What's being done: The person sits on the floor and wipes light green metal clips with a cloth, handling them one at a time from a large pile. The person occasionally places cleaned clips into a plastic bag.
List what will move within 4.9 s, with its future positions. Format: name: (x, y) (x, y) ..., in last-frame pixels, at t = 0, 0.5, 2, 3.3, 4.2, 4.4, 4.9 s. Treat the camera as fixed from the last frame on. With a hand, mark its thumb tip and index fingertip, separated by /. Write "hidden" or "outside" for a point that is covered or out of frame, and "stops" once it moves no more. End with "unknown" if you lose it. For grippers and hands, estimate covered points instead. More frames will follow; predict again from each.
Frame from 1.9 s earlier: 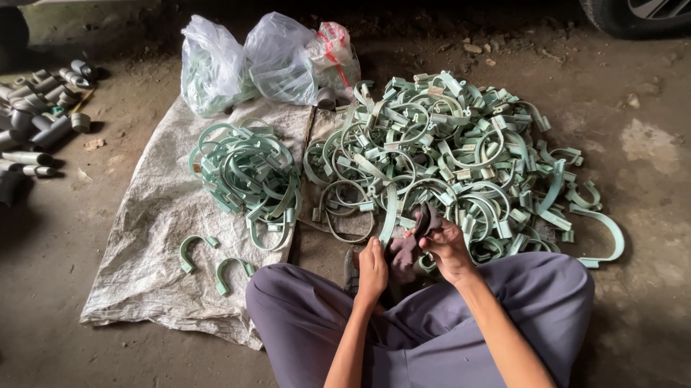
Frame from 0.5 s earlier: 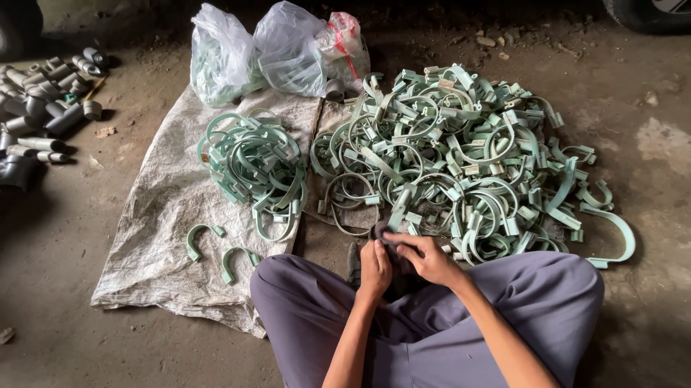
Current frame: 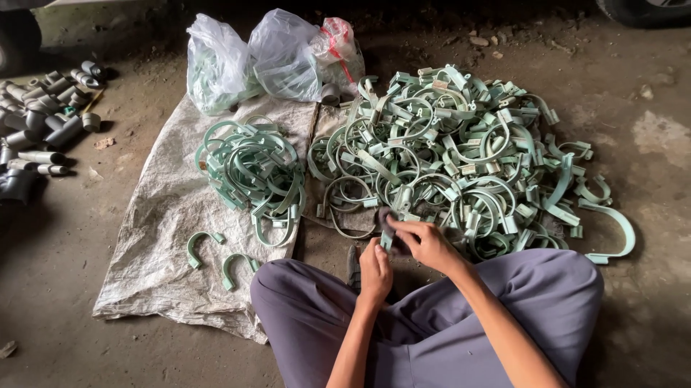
light green curved clip: (390, 227) (390, 225) (344, 217) (393, 218) (401, 236) stops
mauve wiping cloth: (393, 230) (398, 249) (403, 249) (410, 266) (415, 252) (411, 258) (405, 260)
left hand: (376, 246)/(389, 245) (372, 245)/(386, 245) (354, 234)/(348, 228) (387, 243)/(391, 259) (405, 254)/(404, 264) (396, 252)/(401, 254) (396, 262)/(375, 220)
right hand: (398, 232)/(385, 225) (394, 251)/(388, 232) (426, 239)/(420, 226) (391, 235)/(393, 231) (400, 235)/(400, 228) stops

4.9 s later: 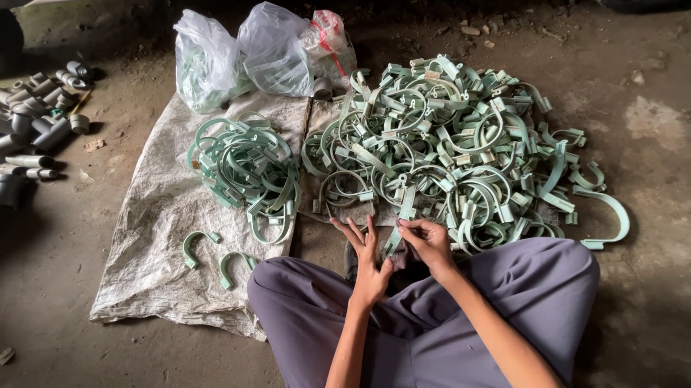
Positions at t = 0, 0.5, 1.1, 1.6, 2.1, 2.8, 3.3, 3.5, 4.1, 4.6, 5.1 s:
light green curved clip: (395, 235) (406, 225) (402, 225) (402, 249) (379, 243) (377, 253) (371, 250) (366, 245) (403, 242) (390, 251) (390, 246)
mauve wiping cloth: (402, 254) (406, 249) (410, 248) hidden hidden (409, 285) (402, 282) (395, 285) (400, 241) (404, 258) (405, 256)
left hand: (393, 256)/(370, 214) (403, 259)/(399, 272) (424, 271)/(413, 250) (433, 278)/(423, 261) (424, 271)/(415, 268) (404, 265)/(404, 257) (400, 261)/(398, 260) (400, 255)/(399, 253) (390, 247)/(388, 238) (395, 260)/(398, 255) (392, 256)/(398, 252)
right hand: (399, 227)/(399, 222) (407, 222)/(408, 217) (398, 229)/(399, 223) (397, 253)/(396, 251) (406, 259)/(407, 256) (401, 272)/(406, 283) (386, 300)/(383, 288) (387, 274)/(386, 276) (411, 235)/(403, 230) (398, 244)/(391, 241) (402, 249)/(388, 239)

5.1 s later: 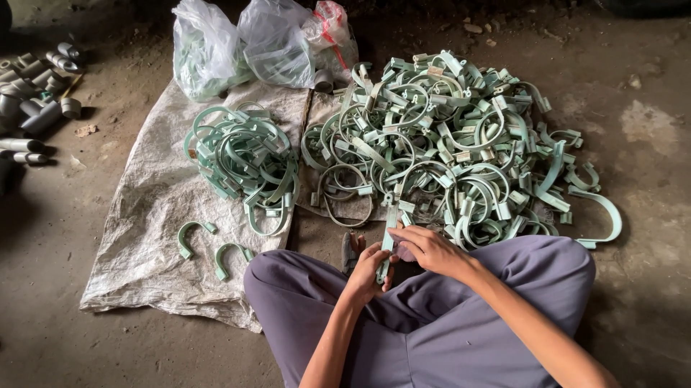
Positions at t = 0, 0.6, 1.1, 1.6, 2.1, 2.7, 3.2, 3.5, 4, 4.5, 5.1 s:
light green curved clip: (389, 239) (389, 240) (387, 240) (387, 237) (387, 236) (386, 236) (381, 229) (374, 232) (373, 235) (385, 232) (366, 232)
mauve wiping cloth: (404, 249) (404, 248) (402, 248) (416, 237) (410, 249) (412, 251) (405, 245) (398, 257) (395, 261) (397, 239) (388, 261)
left hand: (390, 249)/(396, 245) (391, 246)/(397, 241) (388, 247)/(394, 240) (387, 249)/(394, 239) (388, 252)/(394, 244) (385, 252)/(392, 243) (381, 248)/(386, 239) (373, 248)/(377, 238) (372, 250)/(377, 240) (367, 232)/(386, 256) (357, 247)/(379, 255)
right hand: (401, 242)/(387, 232) (407, 239)/(391, 226) (403, 236)/(388, 227) (406, 222)/(392, 216) (409, 221)/(394, 213) (410, 223)/(400, 216) (409, 215)/(390, 207) (401, 244)/(377, 234) (395, 234)/(376, 226) (408, 218)/(389, 205) (395, 238)/(375, 228)

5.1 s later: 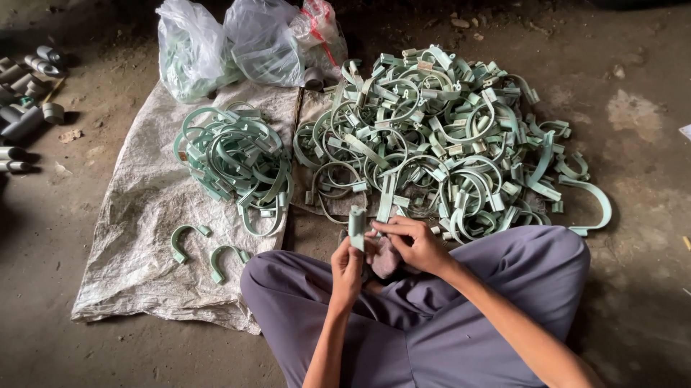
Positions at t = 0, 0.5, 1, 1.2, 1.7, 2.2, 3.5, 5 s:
light green curved clip: (362, 228) (379, 232) (384, 231) (392, 237) (390, 239) (389, 234) (384, 244) (370, 250)
mauve wiping cloth: (384, 257) (411, 247) (404, 262) (424, 246) (407, 269) (405, 256) (428, 289) (413, 267)
left hand: (353, 243)/(375, 251) (364, 246)/(375, 262) (369, 244)/(378, 261) (376, 244)/(388, 262) (390, 253)/(396, 261) (383, 255)/(382, 267) (377, 255)/(382, 267) (385, 258)/(393, 256)
right hand: (391, 233)/(371, 224) (412, 229)/(389, 221) (411, 249)/(381, 244) (437, 218)/(417, 205) (409, 244)/(386, 236) (400, 261)/(376, 260) (430, 227)/(402, 228) (417, 259)/(400, 260)

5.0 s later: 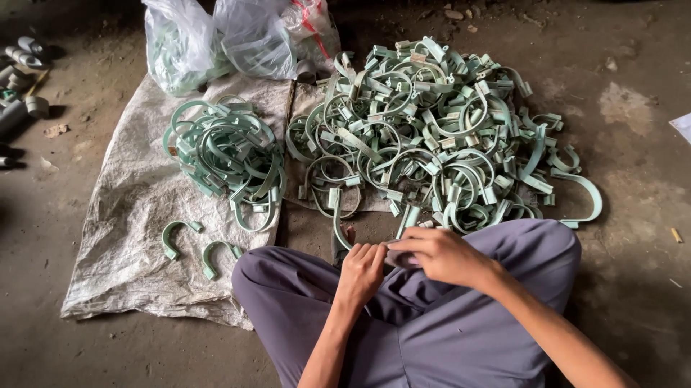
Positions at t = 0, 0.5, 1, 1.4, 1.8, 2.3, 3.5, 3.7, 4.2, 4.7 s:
light green curved clip: (362, 244) (391, 264) (391, 261) (382, 257) (363, 243) (342, 224) (356, 227) (363, 229) (373, 233) (378, 245)
mauve wiping cloth: (404, 260) (411, 241) (389, 242) (390, 242) (393, 247) (452, 184) (385, 248) (381, 243) (387, 255) (409, 250)
left hand: (377, 251)/(385, 249) (399, 276)/(409, 280) (412, 284)/(422, 282) (361, 248)/(363, 229) (341, 246)/(355, 261) (333, 237)/(345, 247) (344, 244)/(358, 256) (352, 248)/(362, 258) (362, 256)/(374, 259) (375, 267)/(393, 232)
right hand: (408, 252)/(391, 253) (415, 217)/(404, 207) (387, 218)/(399, 204) (390, 220)/(407, 209) (394, 225)/(404, 213) (463, 166)/(463, 149) (364, 218)/(360, 218) (372, 221)/(363, 219) (389, 222)/(372, 218) (421, 228)/(409, 220)

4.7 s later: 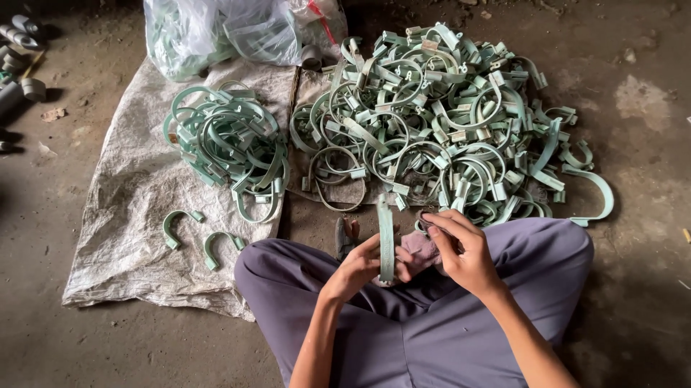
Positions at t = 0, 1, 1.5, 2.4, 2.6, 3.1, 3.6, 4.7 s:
light green curved clip: (387, 242) (386, 238) (376, 242) (374, 247) (376, 236) (363, 209) (395, 234) (392, 230)
mauve wiping cloth: (419, 250) (413, 259) (401, 255) (399, 253) (394, 253) (410, 268) (427, 253) (410, 263)
left hand: (382, 266)/(402, 230) (384, 249)/(385, 218) (371, 241)/(376, 204) (361, 235)/(364, 218) (357, 232)/(356, 212) (367, 238)/(358, 211) (388, 259)/(382, 262) (382, 253)/(389, 256)
right hand: (433, 228)/(420, 218) (407, 248)/(383, 252) (407, 244)/(391, 234) (406, 262)/(386, 272) (429, 235)/(401, 236) (418, 241)/(422, 221) (427, 228)/(427, 206) (419, 234)/(411, 223)

